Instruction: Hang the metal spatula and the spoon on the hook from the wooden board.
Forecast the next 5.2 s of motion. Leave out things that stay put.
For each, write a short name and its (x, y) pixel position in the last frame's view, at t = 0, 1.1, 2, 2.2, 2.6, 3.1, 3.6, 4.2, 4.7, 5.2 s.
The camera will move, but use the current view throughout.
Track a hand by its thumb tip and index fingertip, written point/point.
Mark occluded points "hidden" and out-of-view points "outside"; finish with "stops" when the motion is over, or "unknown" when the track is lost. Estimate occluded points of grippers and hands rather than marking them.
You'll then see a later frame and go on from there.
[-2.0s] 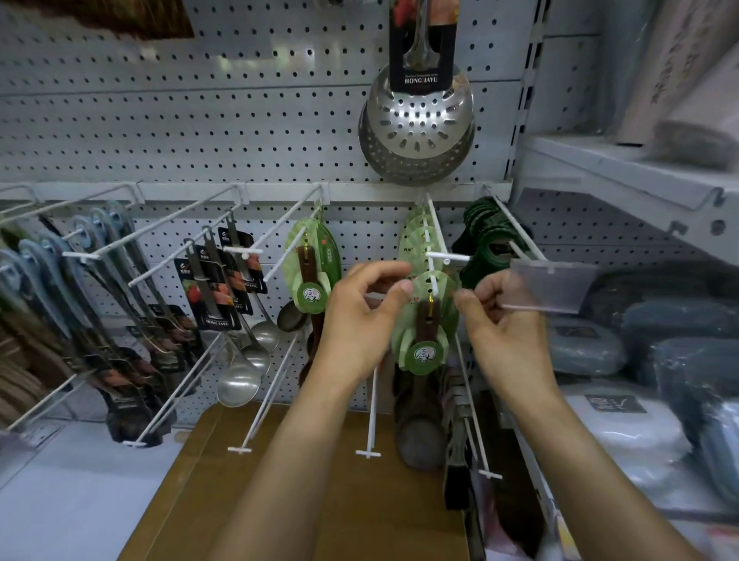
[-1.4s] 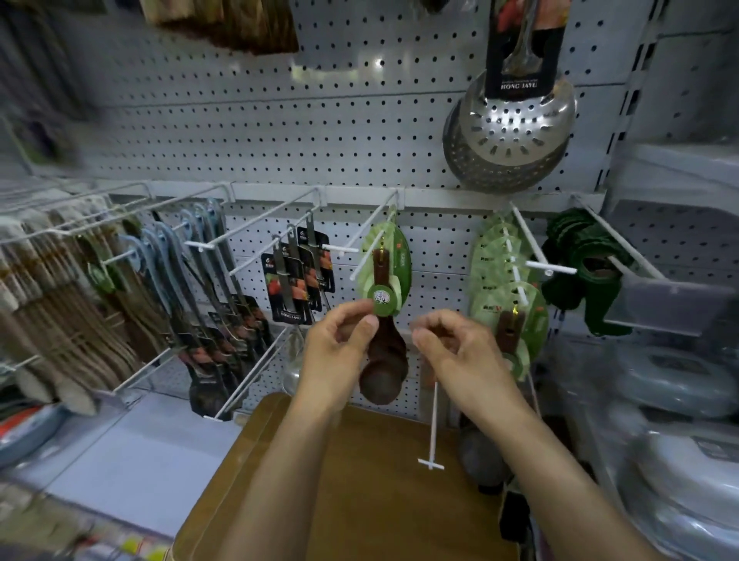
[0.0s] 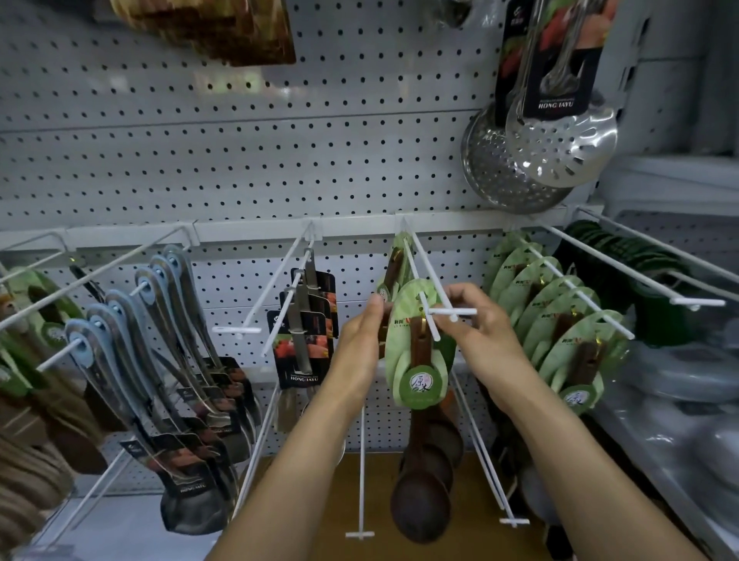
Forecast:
dark wooden ladle with green card: (420, 396) (434, 412) (411, 394) (415, 393) (430, 409) (412, 392) (427, 396) (432, 414) (431, 422) (427, 412)
dark wooden ladle with green card: (395, 275) (377, 314) (408, 270) stops
left hand: (382, 294)/(415, 308) (414, 307)/(392, 297) (382, 293)/(386, 281) (391, 308)/(405, 297) (401, 297)/(408, 296) (399, 284)/(404, 286) (406, 302)/(420, 292) (406, 293)/(411, 291) (407, 300)/(415, 283) (412, 331)/(423, 314)
right hand: (429, 311)/(428, 305) (436, 315)/(426, 316) (447, 305)/(430, 309) (449, 308)/(441, 304) (443, 317)/(437, 305) (441, 322)/(427, 318) (445, 316)/(442, 305) (448, 323)/(443, 328) (453, 333)/(448, 335) (452, 329)/(447, 330)

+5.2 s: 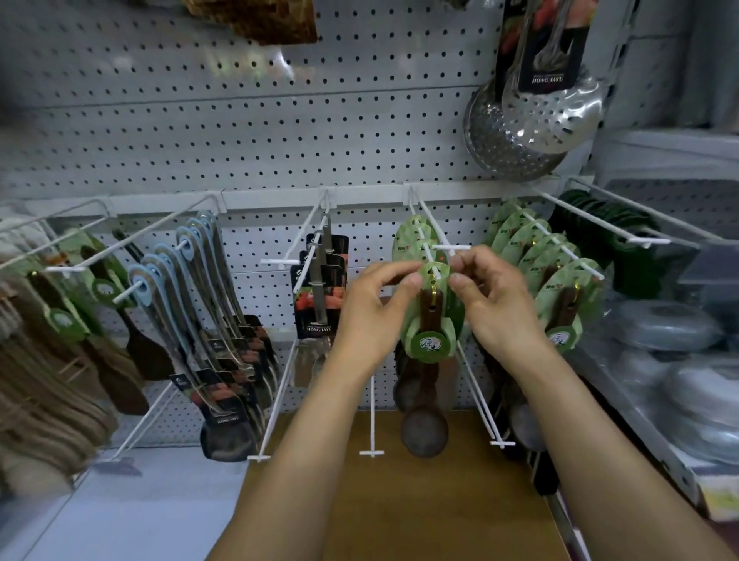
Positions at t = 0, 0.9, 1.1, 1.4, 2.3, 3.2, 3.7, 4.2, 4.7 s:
dark wooden ladle with green card: (430, 352) (420, 364) (433, 335) stops
metal spoon with black card: (319, 312) (319, 312) (319, 312) (319, 312) (298, 347) (313, 337) (313, 351) (313, 345) (288, 328)
metal spoon with black card: hidden hidden hidden hidden (322, 304) (299, 303) (299, 296) (292, 303) (292, 303)
metal spoon with black card: hidden hidden hidden hidden (304, 262) (322, 274) (305, 295) (311, 284) (300, 280)
left hand: (418, 274)/(427, 260) (361, 327)/(361, 307) (296, 313)/(295, 291) (294, 277)/(293, 252) (295, 299)/(299, 285) (314, 230)/(318, 216) (323, 251)/(329, 257) (303, 241)/(313, 227) (245, 289)/(255, 265)
right hand: (452, 275)/(448, 275) (428, 302)/(419, 340) (357, 320)/(340, 322) (333, 267)/(321, 238) (315, 254)/(317, 255) (330, 255)/(320, 250) (343, 261)/(325, 254) (334, 261)/(322, 253) (333, 276)/(334, 259)

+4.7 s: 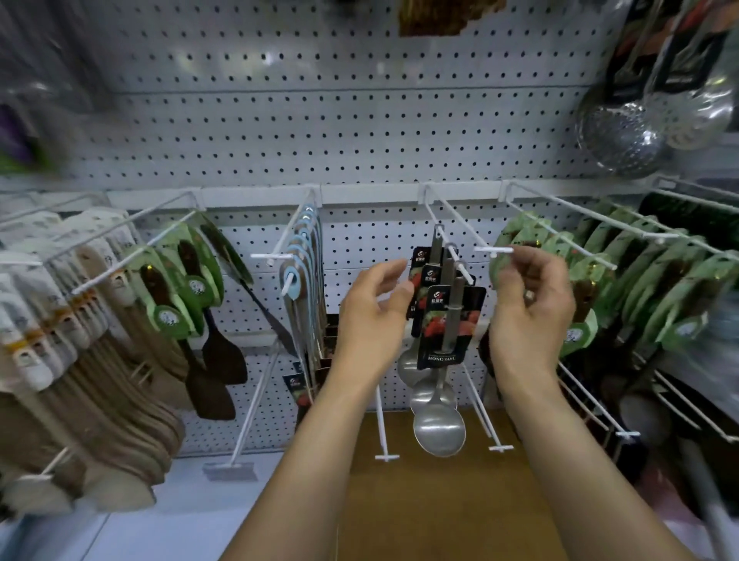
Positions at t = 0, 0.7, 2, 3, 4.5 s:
left hand: (407, 281)/(409, 257) (217, 331)/(225, 308) (279, 262)/(290, 249) (286, 230)/(302, 209) (146, 309)/(154, 309)
right hand: (513, 266)/(512, 249) (378, 326)/(361, 314) (309, 252)/(295, 249) (329, 222)/(302, 210) (170, 257)/(144, 234)

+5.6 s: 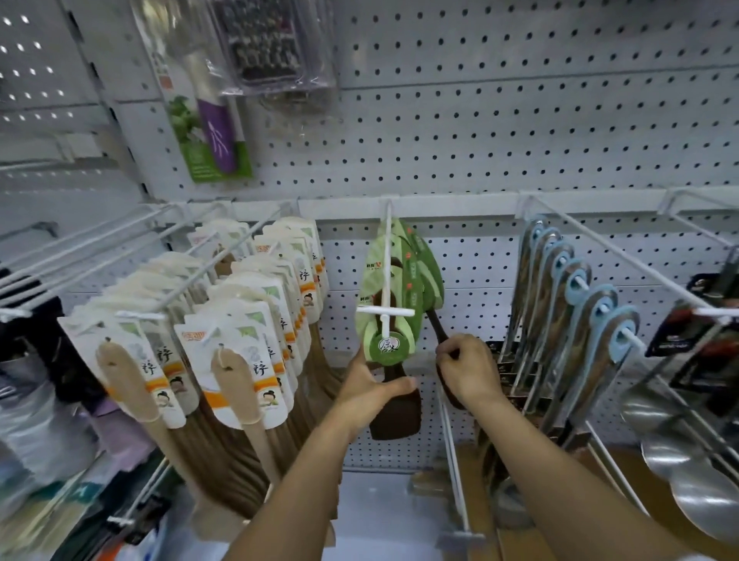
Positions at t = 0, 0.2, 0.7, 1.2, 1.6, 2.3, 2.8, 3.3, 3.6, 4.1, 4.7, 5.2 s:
dark wooden spatula with green card: (389, 353) (381, 366) (370, 371) (403, 344) (387, 383) (388, 413) (385, 397) stops
dark wooden spatula with green card: (402, 312) (404, 327) (394, 347) (379, 316) (397, 297) (398, 316) (388, 295) (402, 313) (393, 311) (369, 329) stops
dark wooden spatula with green card: (432, 310) (433, 321) (408, 342) (405, 261) (405, 261) (405, 261) (401, 265) (415, 289) (419, 294) (403, 282) stops
left hand: (421, 383)/(397, 354) (407, 393)/(401, 381) (386, 409)/(396, 395) (376, 330)/(365, 290) (378, 292)/(386, 272) (369, 306)/(377, 291) (381, 271)/(388, 256) (376, 272)/(384, 262) (382, 270)/(388, 261) (326, 297)/(333, 257) (146, 414)/(160, 381) (184, 369)/(192, 317)
right hand: (442, 356)/(432, 355) (436, 364)/(439, 365) (415, 380)/(403, 373) (432, 279)/(417, 264) (400, 259)/(391, 249) (401, 264)/(394, 274) (402, 245)/(392, 243) (409, 261)/(394, 260) (412, 260)/(397, 253) (472, 234)/(457, 217) (294, 341)/(261, 328) (247, 347)/(258, 299)

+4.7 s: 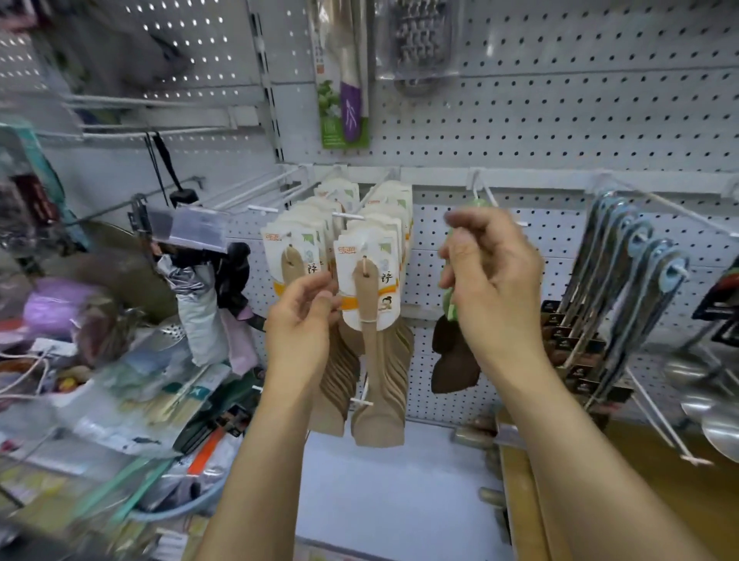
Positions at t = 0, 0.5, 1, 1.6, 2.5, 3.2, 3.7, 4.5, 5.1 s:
left hand: (325, 290)/(331, 272) (342, 269)/(343, 238) (341, 220)/(338, 207) (315, 241)/(312, 141) (373, 206)/(362, 204) (376, 197)/(378, 197) (371, 201)/(373, 201) (369, 205)/(372, 207) (364, 215)/(369, 213)
right hand: (458, 228)/(445, 215) (383, 260)/(388, 230) (389, 219)/(400, 209) (411, 181)/(403, 169) (401, 198)/(391, 200) (390, 196)/(382, 197) (388, 201)/(386, 203) (394, 198)/(385, 208) (375, 213)/(372, 220)

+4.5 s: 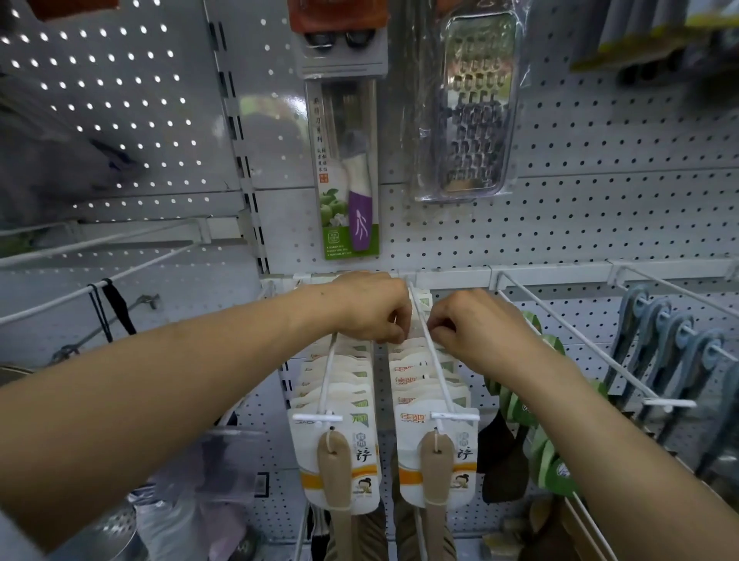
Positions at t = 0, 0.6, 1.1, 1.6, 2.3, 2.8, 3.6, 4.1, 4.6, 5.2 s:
left hand: (406, 335)/(407, 335) (410, 355)/(412, 349) (416, 382)/(418, 377) (416, 390)/(408, 378) (304, 315)/(305, 315) (316, 300)/(322, 300) (328, 296)/(340, 299) (331, 319)/(337, 317) (328, 338)/(329, 340) (319, 348)/(322, 343)
right hand: (441, 328)/(436, 344) (435, 360)/(435, 372) (436, 373)/(448, 389) (438, 377)/(449, 389) (437, 326)/(433, 337) (362, 291)/(353, 294) (354, 317)/(359, 314) (344, 320)/(357, 320) (347, 340)/(353, 340) (346, 319)/(354, 321)

